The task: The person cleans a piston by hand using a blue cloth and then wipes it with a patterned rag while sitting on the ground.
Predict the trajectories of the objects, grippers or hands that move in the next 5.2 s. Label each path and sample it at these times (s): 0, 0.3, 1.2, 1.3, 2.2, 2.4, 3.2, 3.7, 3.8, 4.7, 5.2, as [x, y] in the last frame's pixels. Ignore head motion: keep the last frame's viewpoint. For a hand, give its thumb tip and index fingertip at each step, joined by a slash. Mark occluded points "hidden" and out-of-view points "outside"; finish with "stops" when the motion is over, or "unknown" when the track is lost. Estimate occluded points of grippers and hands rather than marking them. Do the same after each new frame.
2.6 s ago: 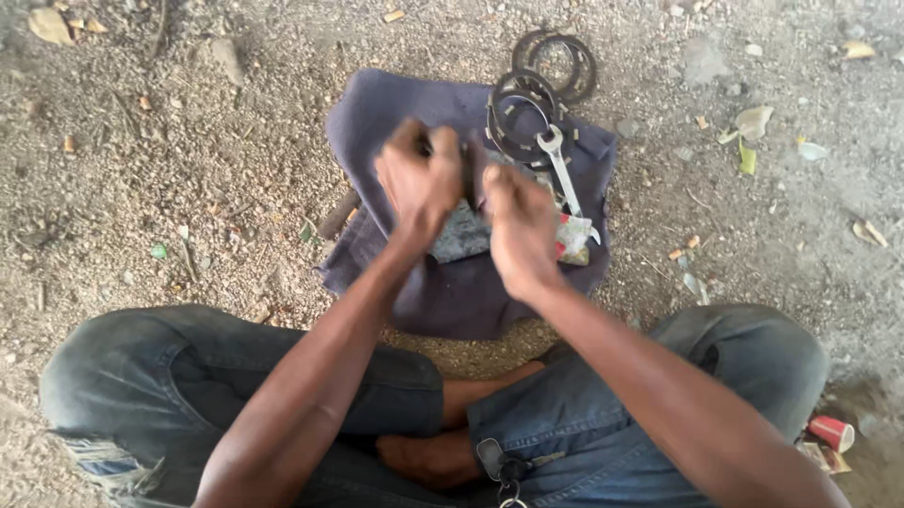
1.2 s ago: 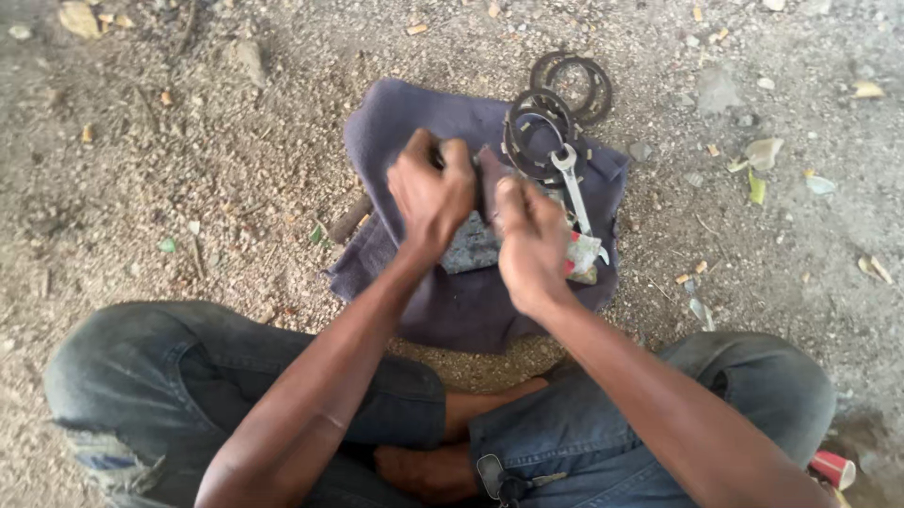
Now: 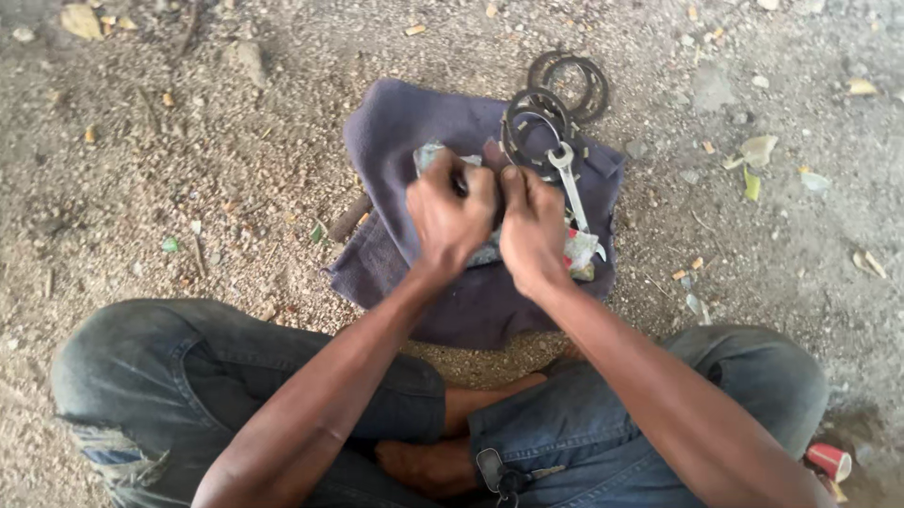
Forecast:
metal piston: [477, 190] [461, 178] [471, 186] [468, 182] [456, 166] [465, 170] [477, 190] [470, 198] [443, 186] [450, 192] hidden
blue and maroon emery cloth: [494, 157] [485, 184] [493, 179] [489, 180] [482, 175] [491, 178] [494, 155] [497, 136] [540, 136] [503, 182] hidden
red floral patterned rag: [579, 251] [579, 251] [579, 251] [579, 251] [579, 251] [579, 251] [579, 251] [579, 251] [579, 251] [532, 242] [470, 223]
left hand: [473, 164]/[465, 173] [446, 145]/[441, 159] [452, 147]/[449, 156] [450, 149]/[446, 162] [443, 138]/[442, 154] [454, 137]/[448, 152] [471, 168]/[462, 175] [466, 151]/[474, 164] [431, 146]/[456, 158] [435, 154]/[462, 166] [464, 154]/[492, 182]
right hand: [510, 172]/[495, 189] [497, 186]/[493, 218] [504, 191]/[493, 214] [506, 184]/[500, 215] [500, 181]/[487, 198] [501, 182]/[495, 208] [508, 169]/[495, 193] [526, 131]/[519, 162] [572, 124]/[555, 129] [545, 260]/[537, 222] [477, 204]/[482, 187]

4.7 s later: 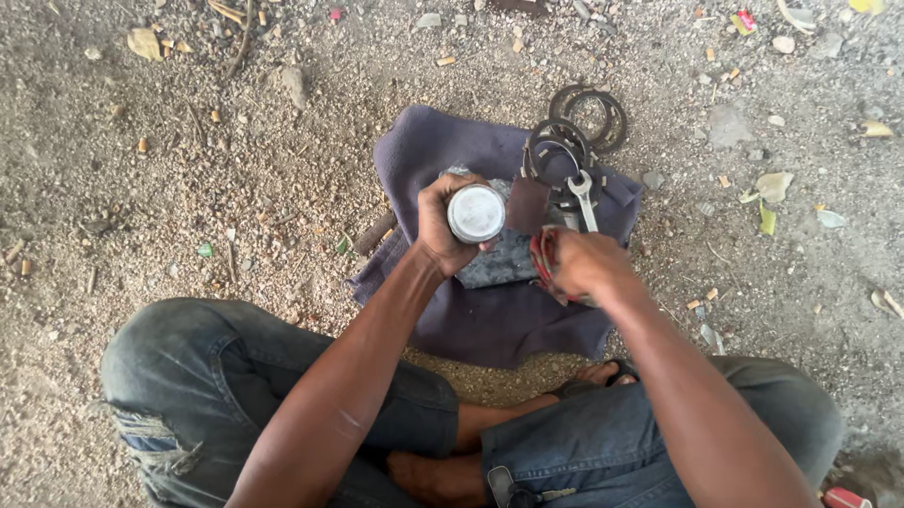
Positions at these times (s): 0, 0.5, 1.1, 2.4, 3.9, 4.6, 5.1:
blue and maroon emery cloth: [527, 206] hidden hidden [510, 236] [480, 190] [480, 197] [484, 197]
red floral patterned rag: [551, 265] [497, 241] [505, 244] [615, 266] stops
left hand: [464, 177]/[489, 189] [490, 178]/[516, 206] [492, 160]/[522, 189] [464, 175]/[505, 190] [462, 186]/[492, 202] stops
right hand: [562, 284]/[556, 247] [502, 225]/[507, 210] [509, 206]/[511, 204] [524, 245]/[515, 210] [486, 217]/[482, 186] [489, 212]/[476, 182] [479, 214]/[471, 186]

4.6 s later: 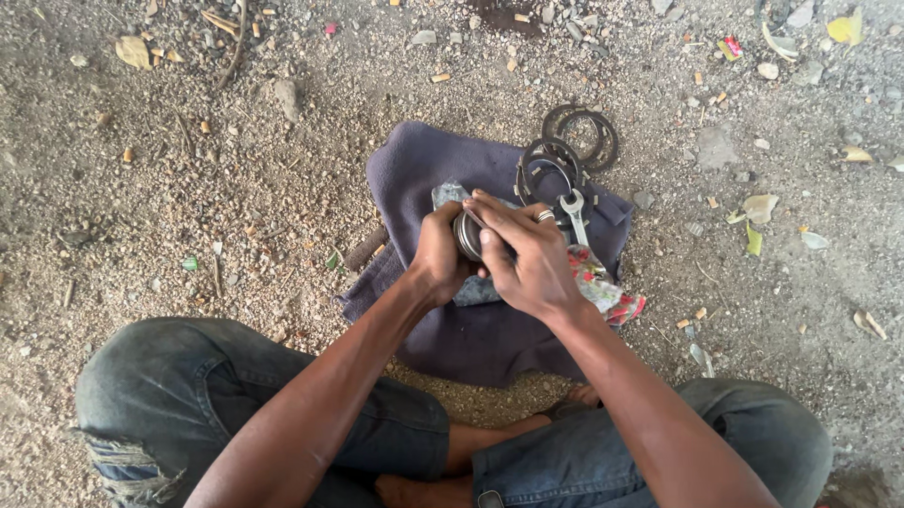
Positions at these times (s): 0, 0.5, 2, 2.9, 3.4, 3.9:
metal piston: [468, 236] [468, 232] [471, 236] [484, 217] [471, 224] [466, 230]
left hand: [461, 203]/[494, 216] [459, 204]/[487, 214] [467, 200]/[496, 209] [466, 197]/[499, 209] [466, 187]/[494, 201] [462, 193]/[489, 197]
right hand: [483, 232]/[471, 202] [473, 234]/[465, 206] [482, 241]/[473, 215] [476, 256]/[463, 227] [485, 232]/[479, 205] [481, 240]/[471, 209]

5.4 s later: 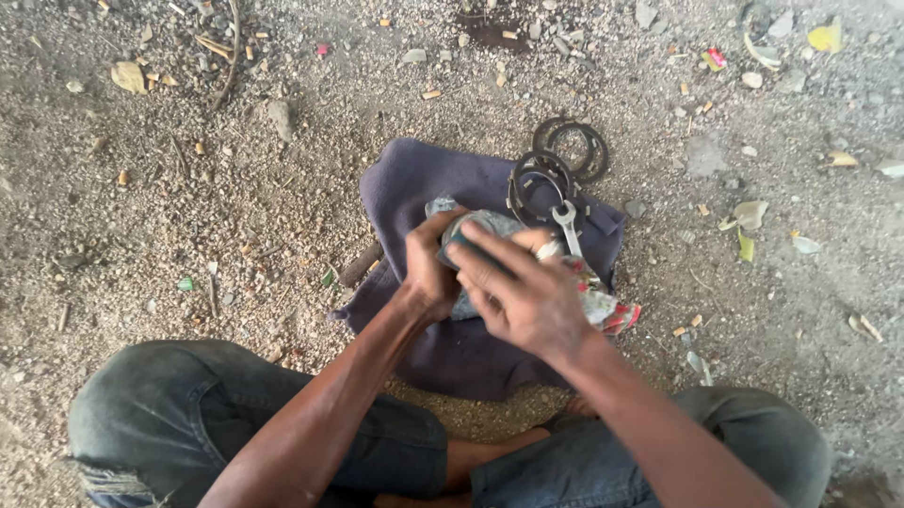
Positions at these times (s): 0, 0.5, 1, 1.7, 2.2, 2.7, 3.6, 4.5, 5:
metal piston: [455, 251] [463, 244] [470, 236] [471, 252] [464, 254] [474, 254] [466, 259] hidden hidden
blue and maroon emery cloth: [466, 247] [475, 223] [534, 195] [494, 213] [486, 231] [501, 218] [492, 225] [466, 248] [469, 251]
left hand: [450, 213]/[479, 214] [452, 205]/[476, 214] [445, 195]/[487, 216] [458, 208]/[481, 222] [447, 200]/[476, 223] [463, 212]/[489, 225] [460, 209]/[488, 214] [452, 220]/[485, 228] [454, 221]/[481, 229]
right hand: [477, 266]/[472, 223] [478, 255]/[469, 228] [541, 216]/[534, 190] [478, 258]/[471, 235] [470, 273]/[468, 247] [486, 266]/[476, 248] [474, 263]/[469, 242] [470, 277]/[462, 259] [466, 290]/[459, 271]

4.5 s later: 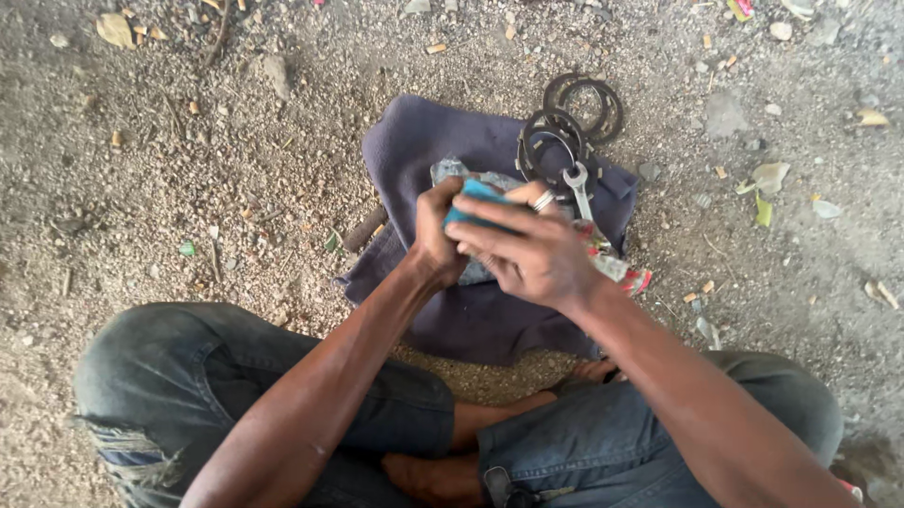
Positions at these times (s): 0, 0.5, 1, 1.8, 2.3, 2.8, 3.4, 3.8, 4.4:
metal piston: hidden hidden [476, 219] [475, 257] [485, 256] [468, 211] [470, 210] [481, 202] [477, 202]
blue and maroon emery cloth: [473, 205] [477, 209] [494, 190] [573, 178] [559, 193] [477, 207] [482, 207] hidden hidden
left hand: [459, 179]/[493, 187] [461, 180]/[488, 188] [464, 180]/[503, 190] [470, 181]/[540, 237] [479, 171]/[542, 229] [457, 162]/[493, 190] [457, 180]/[468, 184] [465, 183]/[473, 187] [462, 189]/[467, 190]
right hand: [477, 234]/[469, 216] [474, 249]/[466, 229] [495, 228]/[489, 212] [543, 188]/[544, 178] [537, 200]/[532, 190] [470, 237]/[477, 192] [489, 221]/[482, 191] [488, 193]/[482, 155] [491, 203]/[485, 163]

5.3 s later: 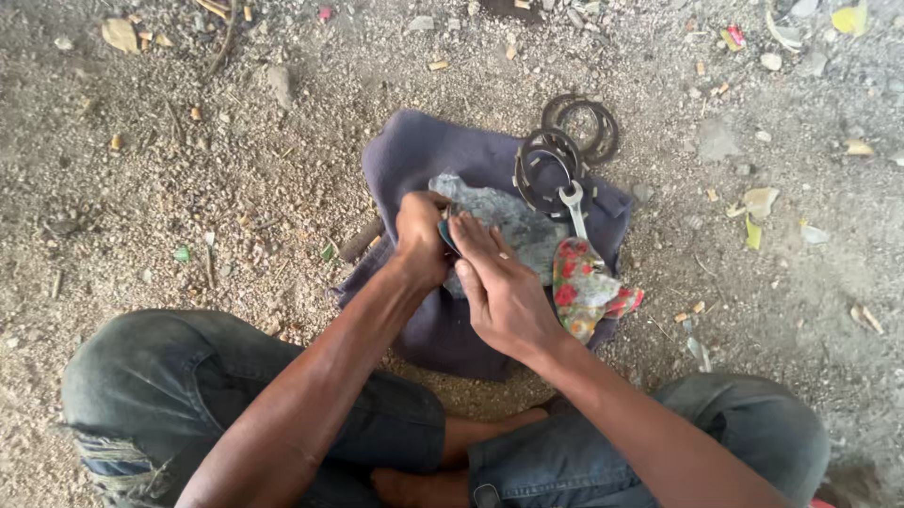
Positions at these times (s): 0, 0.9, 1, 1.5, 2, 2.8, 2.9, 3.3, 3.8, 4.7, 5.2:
metal piston: [448, 226] hidden hidden hidden hidden [460, 205] [462, 213] [458, 205] [467, 215] [477, 246] [481, 253]
blue and maroon emery cloth: [448, 234] [436, 229] [434, 216] [434, 223] [454, 221] [479, 215] [479, 206] [479, 223] [488, 218] [477, 206] [469, 208]
left hand: [439, 196]/[458, 199] [458, 199]/[471, 207] [458, 200]/[470, 214] [463, 192]/[482, 199] [459, 193]/[486, 203] [441, 167]/[457, 177] [447, 186]/[453, 192] [441, 176]/[438, 190] [443, 184]/[450, 196] [435, 176]/[497, 205] [436, 172]/[509, 202]
right hand: [460, 262]/[454, 218] [458, 258]/[446, 215] [454, 254]/[438, 215] [462, 262]/[436, 229] [474, 257]/[451, 226] [483, 246]/[483, 209] [484, 223]/[482, 192] [483, 245]/[479, 221] [496, 235]/[493, 205] [500, 227]/[482, 203] [496, 233]/[476, 216]

